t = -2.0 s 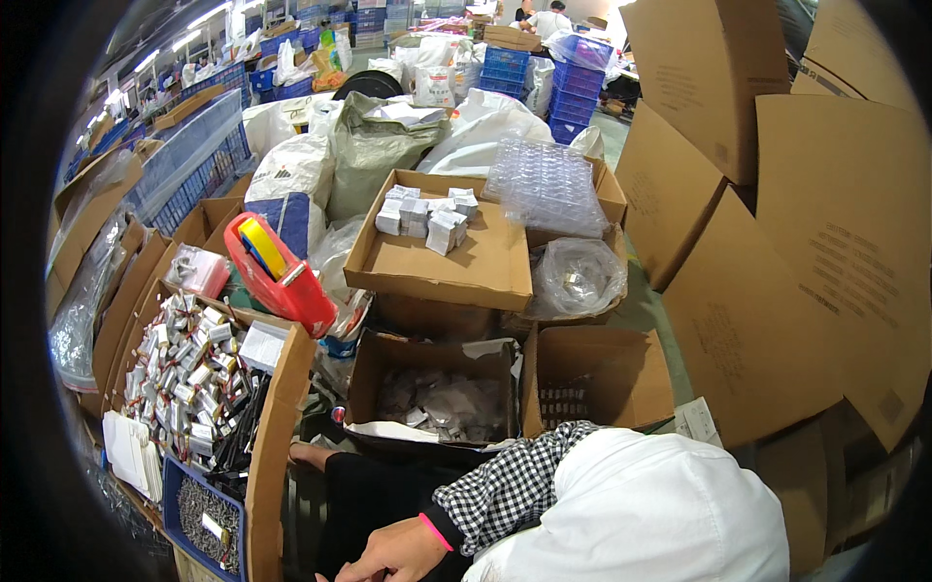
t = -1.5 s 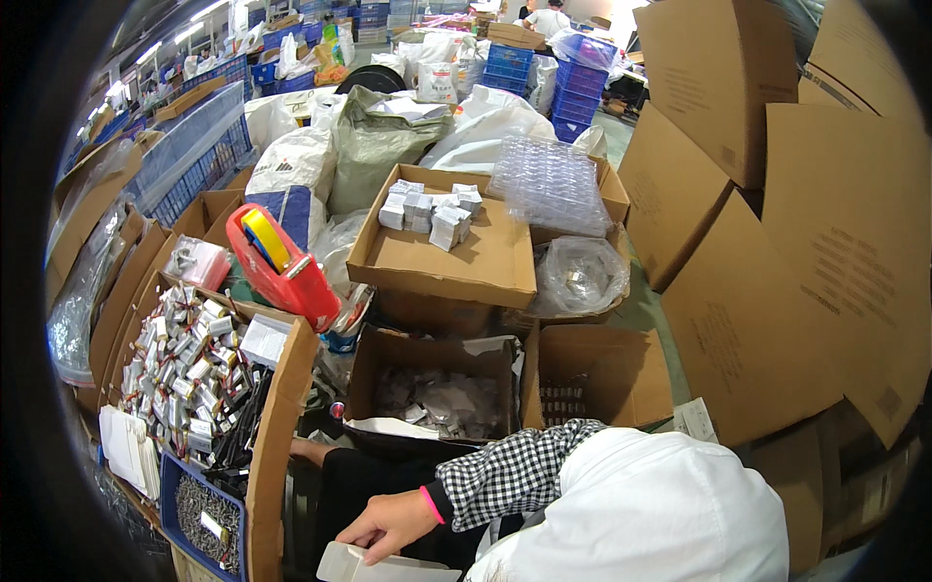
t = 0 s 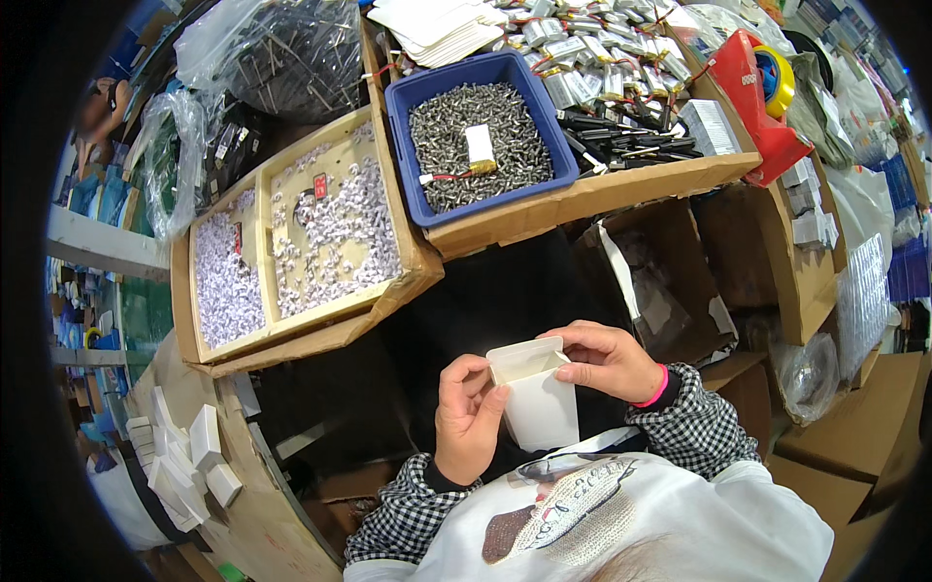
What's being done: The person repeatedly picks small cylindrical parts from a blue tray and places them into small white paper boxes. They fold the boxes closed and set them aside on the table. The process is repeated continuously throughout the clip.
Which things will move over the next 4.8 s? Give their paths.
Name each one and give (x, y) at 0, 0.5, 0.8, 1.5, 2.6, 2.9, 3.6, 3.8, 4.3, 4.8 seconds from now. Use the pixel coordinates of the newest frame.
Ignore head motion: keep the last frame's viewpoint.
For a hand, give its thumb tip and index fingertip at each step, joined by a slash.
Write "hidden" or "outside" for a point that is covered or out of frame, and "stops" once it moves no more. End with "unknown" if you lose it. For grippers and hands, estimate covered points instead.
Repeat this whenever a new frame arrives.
small white paper box: (536, 396) (539, 406) (547, 406) (523, 353) (537, 394) (530, 400) (534, 402) (536, 404) (517, 398) (523, 401)
left hand: (505, 393)/(486, 361) (512, 397)/(501, 385) (521, 402)/(522, 379) (554, 375)/(486, 315) (528, 388)/(514, 348) (518, 394)/(507, 358) (515, 391)/(505, 358) (518, 394)/(508, 363) (492, 380)/(485, 358) (499, 377)/(493, 353)
right hand: (560, 378)/(538, 342) (564, 384)/(548, 368) (572, 392)/(558, 373) (534, 351)/(521, 319) (558, 375)/(543, 338) (555, 387)/(545, 357) (555, 382)/(548, 355) (558, 386)/(551, 363) (683, 257)/(681, 242) (791, 127)/(776, 117)

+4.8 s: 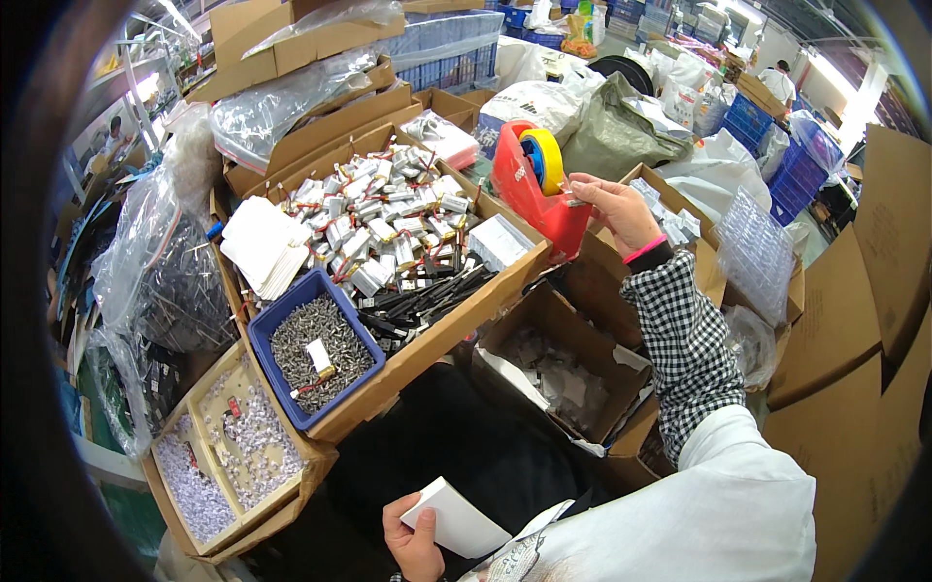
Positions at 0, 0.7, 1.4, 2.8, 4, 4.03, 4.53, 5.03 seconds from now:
small white paper box: (457, 521) (448, 518) (442, 509) (429, 502) (452, 488) (452, 486) (444, 492) (424, 497)
small folded paper leaflet: hidden hidden hidden hidden (482, 237) (482, 237) (469, 217) (477, 208)
piece of clear tape: hidden (579, 218) (443, 476) hidden hidden hidden hidden hidden
left hand: (428, 510)/(415, 494) (416, 512)/(397, 494) (434, 507)/(410, 492) (430, 504)/(393, 484) (494, 523)/(437, 459) (492, 520)/(436, 459) (482, 523)/(425, 464) (417, 535)/(436, 465)
right hand: (579, 185)/(566, 183) (597, 215)/(585, 223) (455, 468)/(454, 480) (446, 509)/(421, 478) (498, 217)/(487, 200) (495, 218)/(480, 199) (461, 207)/(442, 197) (471, 206)/(456, 190)

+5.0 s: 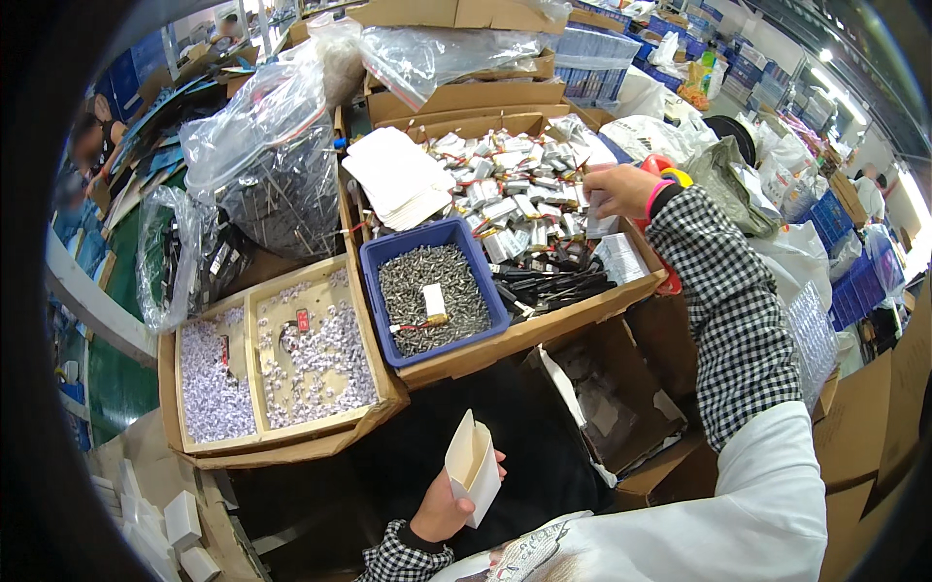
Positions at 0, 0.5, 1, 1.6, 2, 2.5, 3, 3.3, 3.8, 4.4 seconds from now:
small white paper box: (473, 469) (471, 470) (490, 484) (494, 479) (491, 473) (489, 473) (487, 505) (452, 505) (444, 493) (432, 492)
small folded paper leaflet: (601, 220) (573, 239) (480, 452) hidden hidden hidden hidden hidden hidden hidden
short black cable: hidden hidden hidden hidden hidden (503, 423) (479, 462) (468, 480) (451, 472) (436, 471)
left hand: (463, 503)/(487, 442) (444, 486)/(493, 445) (464, 493)/(508, 461) (462, 492)/(517, 458) (459, 489)/(513, 453) (447, 483)/(518, 447) (449, 489)/(525, 470) (396, 516)/(496, 471) (390, 517)/(478, 459) (382, 510)/(465, 459)
right hand: (597, 216)/(587, 197) (588, 234)/(573, 220) (501, 446)/(488, 442) (561, 315)/(542, 305) (568, 265)/(557, 253) (522, 422)/(515, 405) (489, 488)/(475, 480) (414, 463)/(391, 455) (327, 321)/(329, 318) (257, 329)/(255, 322)

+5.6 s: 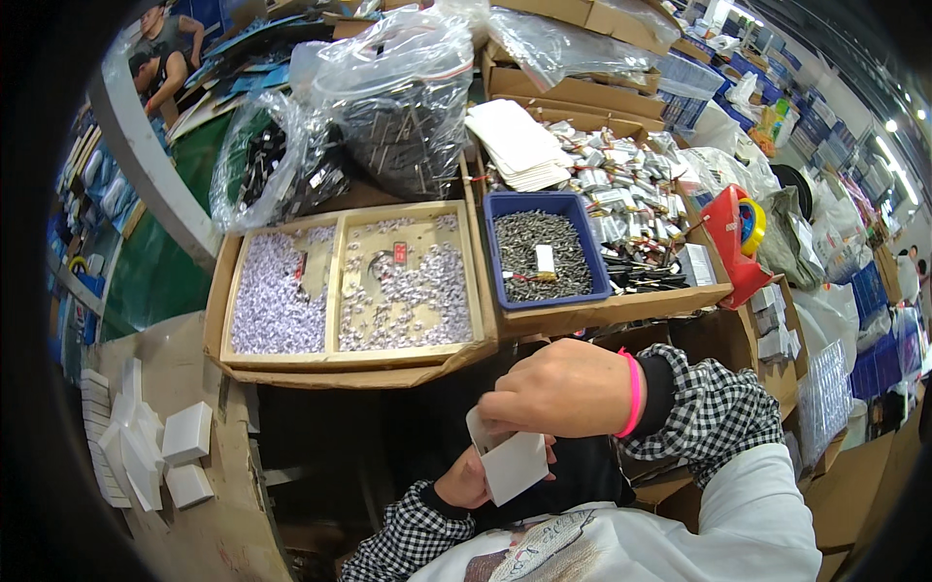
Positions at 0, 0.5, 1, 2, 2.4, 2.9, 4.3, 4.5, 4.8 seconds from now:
small white paper box: (513, 461) (525, 441) (521, 424) (526, 463) (517, 463) (523, 468) stops
short black cable: hidden (538, 416) (532, 395) (543, 444) hidden hidden hidden hidden hidden
left hand: (463, 459)/(541, 421) (485, 452)/(549, 415) (485, 434)/(544, 399) (501, 458)/(501, 444) (491, 448)/(490, 431) (502, 458)/(508, 448) (517, 472)/(514, 439) (507, 477)/(506, 447) (506, 476)/(503, 447)
right hand: (519, 417)/(515, 409) (559, 264)/(561, 257) (553, 352)/(552, 341) (549, 452)/(544, 435) (543, 446)/(530, 421) (548, 452)/(545, 443) (540, 458)/(527, 434) (537, 463)/(527, 439) (536, 464)/(527, 445)

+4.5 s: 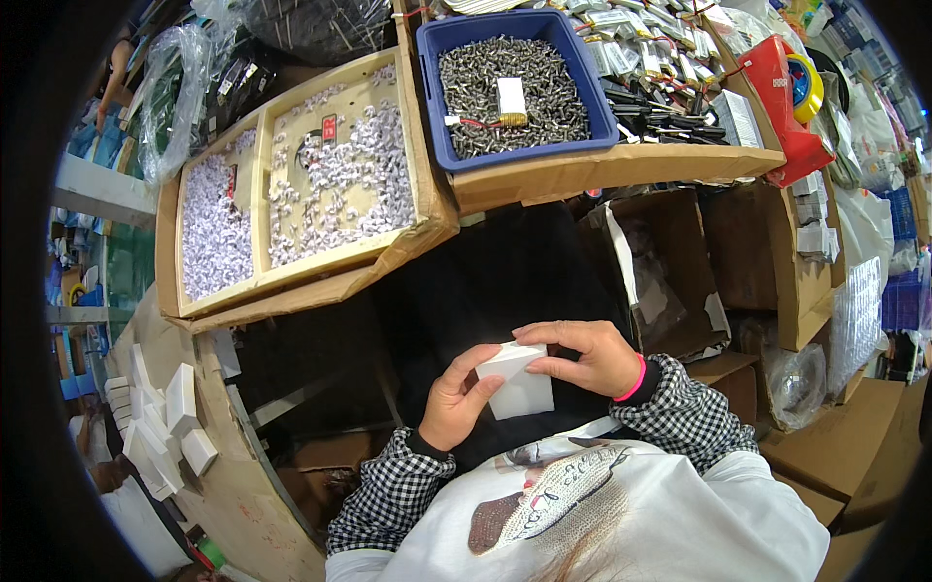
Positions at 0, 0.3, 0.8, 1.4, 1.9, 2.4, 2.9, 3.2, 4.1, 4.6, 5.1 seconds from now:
small white paper box: (517, 381) (518, 381) (525, 373) (524, 372) (523, 372) (522, 375) (518, 377) (523, 377) (159, 430) (164, 453) (179, 486)
piece of clear tape: hidden hidden hidden hidden (810, 160) (656, 238) (521, 356) (517, 360) hidden hidden hidden
left hand: (501, 386)/(498, 350) (500, 384)/(496, 348) (503, 357)/(501, 344) (496, 353)/(494, 339) (493, 353)/(490, 335) (505, 357)/(499, 335) (507, 375)/(499, 336) (510, 381)/(510, 344) (206, 414)/(169, 390) (163, 461)/(147, 456) (179, 415)/(161, 411)
right hand: (534, 370)/(522, 338) (533, 373)/(521, 347) (589, 315)/(584, 301) (824, 131)/(806, 129) (820, 171)/(807, 164) (673, 246)/(658, 240) (533, 351)/(528, 318) (526, 351)/(526, 323) (537, 326)/(530, 319) (526, 340)/(519, 336) (515, 340)/(507, 333)

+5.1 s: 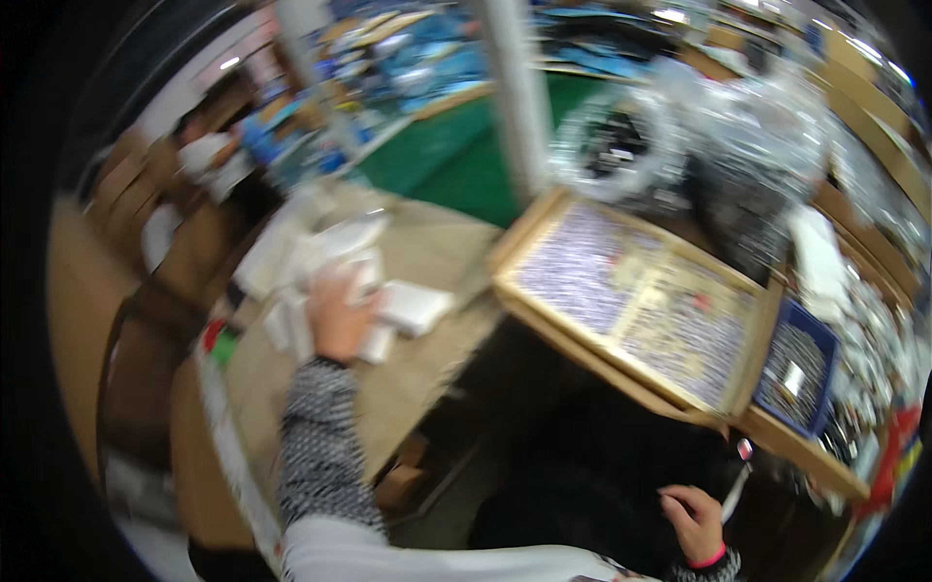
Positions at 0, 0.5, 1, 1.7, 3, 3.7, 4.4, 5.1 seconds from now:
small white paper box: (296, 323) (268, 368) stops
small white paper box: (820, 259) (820, 259) (820, 259) (805, 353) (711, 488) (665, 502) (662, 509) (662, 519)
left hand: (358, 297)/(345, 275) (318, 320)/(316, 310) (638, 349)/(650, 337) (719, 417)/(731, 347) (698, 514)/(715, 453) (650, 501)/(658, 480) (643, 502)/(655, 487) (656, 499)/(669, 492)
right hand: (662, 502)/(659, 495) (670, 514)/(668, 504) (817, 258)/(829, 250) (844, 372)/(831, 373) (700, 519)/(720, 480) (687, 512)/(698, 485) (683, 513)/(688, 503) (684, 519)/(689, 506)

